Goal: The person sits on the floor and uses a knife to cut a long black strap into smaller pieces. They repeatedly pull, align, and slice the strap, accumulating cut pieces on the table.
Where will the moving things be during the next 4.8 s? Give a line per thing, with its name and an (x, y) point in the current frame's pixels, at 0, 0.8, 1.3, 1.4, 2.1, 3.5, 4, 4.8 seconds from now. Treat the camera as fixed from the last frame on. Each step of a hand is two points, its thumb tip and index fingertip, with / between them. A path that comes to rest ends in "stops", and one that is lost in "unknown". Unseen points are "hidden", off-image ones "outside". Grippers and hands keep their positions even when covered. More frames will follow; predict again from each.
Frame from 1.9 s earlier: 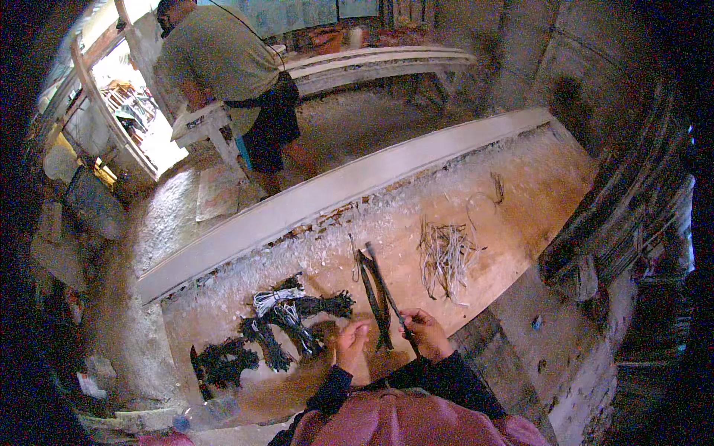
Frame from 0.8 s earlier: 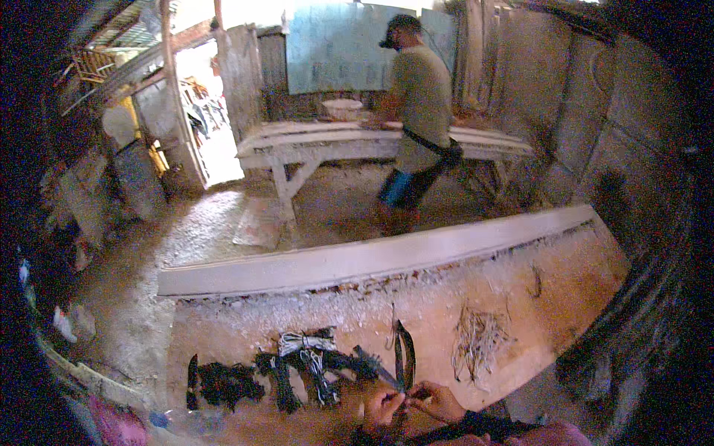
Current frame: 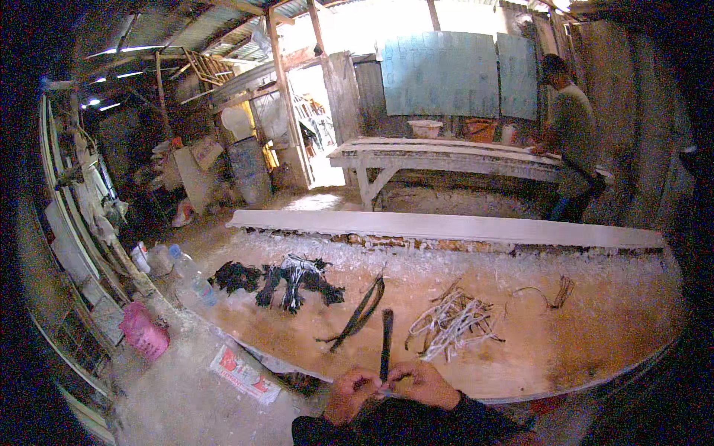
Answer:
long black strap: (384, 374) (396, 415) outside outside (447, 365) (436, 290) (448, 296) (447, 301)
left hand: (377, 382)/(377, 381) (404, 422)/(399, 416) outside outside (457, 374)/(455, 364) (434, 295)/(432, 299) (446, 307)/(440, 309) (450, 311)/(451, 307)
right hand: (389, 386)/(390, 382) (407, 426)/(410, 424) outside outside (456, 380)/(453, 378) (454, 300)/(453, 306) (453, 302)/(454, 304) (455, 311)/(455, 309)

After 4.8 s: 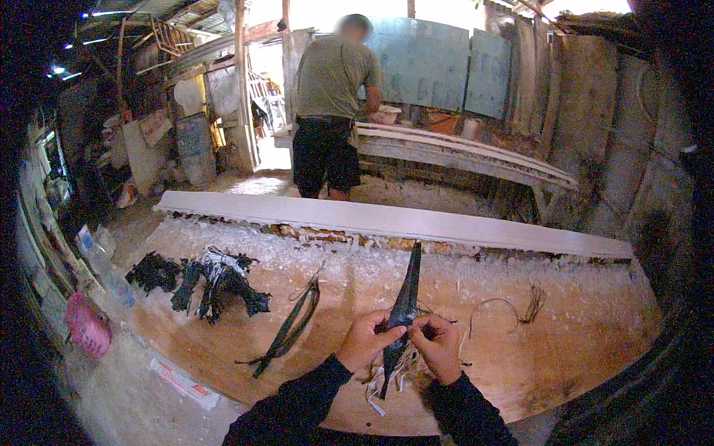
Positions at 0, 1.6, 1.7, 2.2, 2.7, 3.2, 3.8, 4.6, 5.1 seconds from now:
long black strap: (400, 319) (237, 276) (236, 277) (351, 302) (397, 323) (400, 324) (357, 312) (294, 290) (380, 323)
narrow black strip: hidden (410, 325) (409, 334) (382, 362) stops
narrow black strip: hidden hidden hidden hidden hidden hidden hidden (390, 343) (393, 376)
left hand: (404, 332)/(405, 326) (227, 269)/(239, 251) (219, 266)/(232, 250) (351, 296)/(354, 294) (402, 333)/(400, 325) (400, 332)/(396, 328) (348, 299)/(354, 292) (280, 271)/(286, 271) (382, 329)/(381, 326)
right hand: (411, 331)/(410, 329) (409, 337)/(410, 337) (409, 336)/(410, 336) (395, 339)/(395, 342) (408, 326)/(406, 331) (405, 332)/(405, 332) (404, 338)/(406, 336) (396, 350)/(395, 341) (399, 330)/(396, 327)

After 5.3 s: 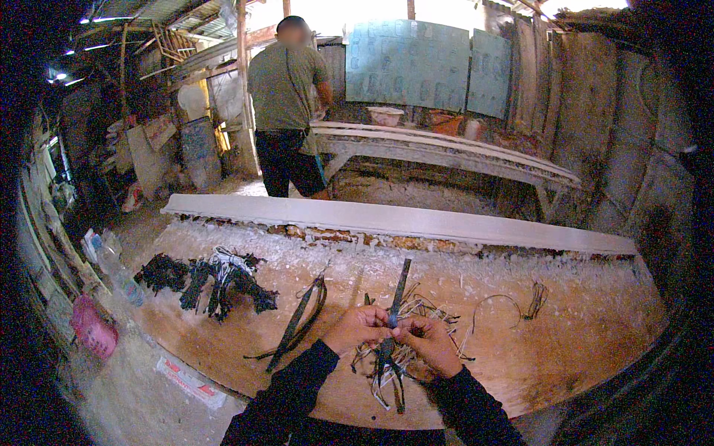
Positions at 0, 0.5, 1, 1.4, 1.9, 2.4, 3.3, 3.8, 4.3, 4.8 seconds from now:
long black strap: (393, 320) (396, 328) (398, 324) (327, 307) (310, 265) (378, 329) (379, 347) stops
thin black strip: hidden hidden hidden (403, 321) (399, 319) (419, 307) (410, 318) (403, 323) (386, 299) (399, 289)
left hand: (394, 332)/(393, 326) (394, 333)/(395, 331) (398, 334)/(398, 331) (308, 291)/(317, 282) (309, 255)/(312, 257) (386, 315)/(381, 325) (376, 319)/(379, 296) (372, 314)/(380, 304) (321, 280)/(322, 259) (329, 285)/(334, 280)
right hand: (398, 331)/(397, 331) (402, 333)/(401, 334) (402, 336)/(407, 336) (404, 331)/(410, 331) (401, 330)/(404, 329) (417, 310)/(414, 312) (410, 325)/(405, 333) (410, 325)/(404, 334) (425, 312)/(419, 309) (466, 296)/(459, 297)

